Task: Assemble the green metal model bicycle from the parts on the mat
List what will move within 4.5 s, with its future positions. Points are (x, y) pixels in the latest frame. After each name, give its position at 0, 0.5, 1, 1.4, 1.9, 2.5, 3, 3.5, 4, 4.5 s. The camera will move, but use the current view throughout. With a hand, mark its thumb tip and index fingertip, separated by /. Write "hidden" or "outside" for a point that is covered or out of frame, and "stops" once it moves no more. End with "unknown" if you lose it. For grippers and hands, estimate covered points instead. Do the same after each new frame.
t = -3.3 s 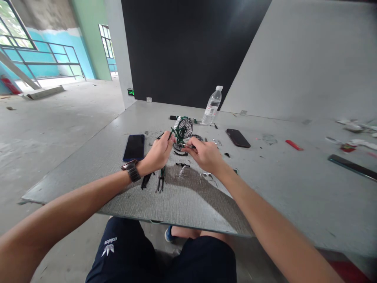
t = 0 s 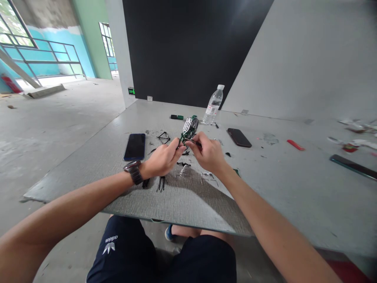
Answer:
left hand: (183, 148)/(180, 151) (177, 132)/(170, 146) (179, 134)/(172, 149) (179, 134)/(171, 148) (177, 133)/(171, 146) (177, 133)/(171, 146) (175, 133)/(170, 146) (179, 136)/(173, 149) (179, 140)/(173, 150) (176, 134)/(171, 147)
right hand: (186, 143)/(193, 144) (186, 144)/(184, 137) (187, 143)/(186, 139) (185, 145)/(193, 145) (185, 142)/(193, 147) (184, 145)/(187, 140) (187, 145)/(183, 141) (183, 144)/(189, 142) (185, 141)/(190, 145) (186, 144)/(188, 135)

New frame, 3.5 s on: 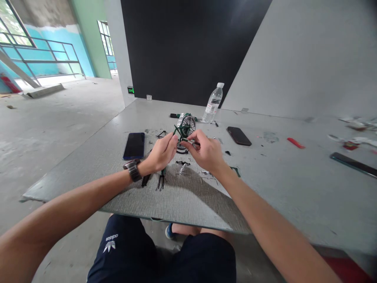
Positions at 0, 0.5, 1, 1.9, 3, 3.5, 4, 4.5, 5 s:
left hand: (179, 134)/(172, 148) (178, 139)/(172, 148) (176, 132)/(170, 145) (175, 131)/(170, 145) (179, 138)/(173, 147) (182, 144)/(178, 149) (186, 150)/(179, 153) (190, 166)/(184, 161) (191, 159)/(186, 160)
right hand: (182, 143)/(189, 141) (184, 139)/(190, 143) (185, 142)/(187, 133) (182, 146)/(188, 144) (181, 146)/(187, 148) (181, 145)/(186, 147) (182, 147)/(183, 147) (182, 150)/(182, 149) (183, 142)/(185, 142)

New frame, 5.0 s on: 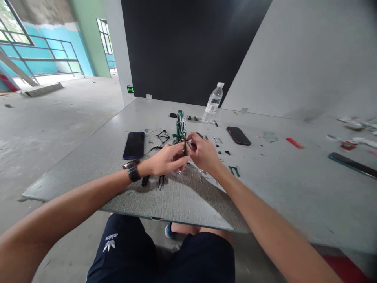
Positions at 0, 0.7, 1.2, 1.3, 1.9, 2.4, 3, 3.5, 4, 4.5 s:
small screwdriver: (191, 145) (192, 135) (193, 141) (193, 141) (197, 140) (197, 139) (187, 146) (185, 143) (196, 140) (199, 138)
left hand: (191, 159)/(186, 160) (190, 149)/(192, 157) (188, 146)/(183, 157) (187, 145)/(180, 159) (186, 141)/(172, 154) (180, 135)/(170, 150) (176, 134)/(166, 145) (178, 136)/(169, 148) (180, 138)/(170, 152) (180, 136)/(169, 149)
right hand: (183, 142)/(185, 142) (188, 137)/(188, 136) (186, 139)/(187, 143) (186, 139)/(187, 143) (189, 137)/(191, 144) (191, 135)/(193, 143) (182, 146)/(185, 146) (182, 144)/(185, 150) (187, 135)/(196, 148) (192, 132)/(194, 143)

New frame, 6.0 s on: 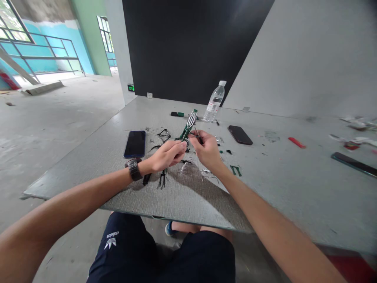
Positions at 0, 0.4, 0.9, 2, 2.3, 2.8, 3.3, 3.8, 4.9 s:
green model bicycle frame with rear wheel: (189, 127) (190, 126) (191, 126) (183, 127) stops
left hand: (188, 143)/(175, 158) (189, 144)/(174, 159) (185, 133)/(182, 151) (173, 131)/(168, 145) (174, 130)/(169, 146) (172, 130)/(168, 145) stops

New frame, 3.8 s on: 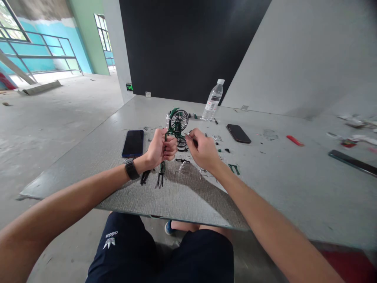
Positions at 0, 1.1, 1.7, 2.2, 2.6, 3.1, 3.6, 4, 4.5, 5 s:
left hand: (167, 127)/(164, 143) (168, 127)/(165, 145) (165, 125)/(162, 143) (164, 124)/(161, 141) (164, 125)/(162, 142) (168, 125)/(165, 145) (174, 128)/(167, 147) (177, 130)/(170, 147) (174, 129)/(167, 147) (168, 127)/(165, 145)
right hand: (186, 138)/(191, 142) (181, 136)/(181, 135) (182, 138)/(185, 130) (186, 135)/(187, 133) (182, 139)/(186, 141) (181, 140)/(187, 143) (181, 139)/(187, 142) (184, 138)/(188, 138) (188, 132)/(194, 139) (186, 135)/(191, 144)

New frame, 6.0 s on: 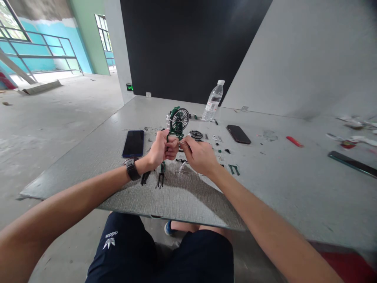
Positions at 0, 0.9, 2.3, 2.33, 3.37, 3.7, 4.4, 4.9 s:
green model bicycle frame with rear wheel: (178, 124) (181, 126) (183, 131) (182, 133) (180, 136) stops
small screwdriver: hidden hidden (195, 132) (195, 133) (195, 137) (194, 137) (248, 126) hidden
left hand: (169, 128)/(166, 145) (173, 128)/(167, 146) (187, 140)/(188, 137) (187, 140)/(187, 138) (180, 130)/(189, 140) stops
right hand: (181, 143)/(180, 145) (183, 143)/(183, 142) (191, 134)/(190, 133) (190, 135)/(190, 133) (188, 135)/(187, 136) (188, 135)/(186, 136) (244, 119)/(237, 133) (225, 134)/(234, 139)

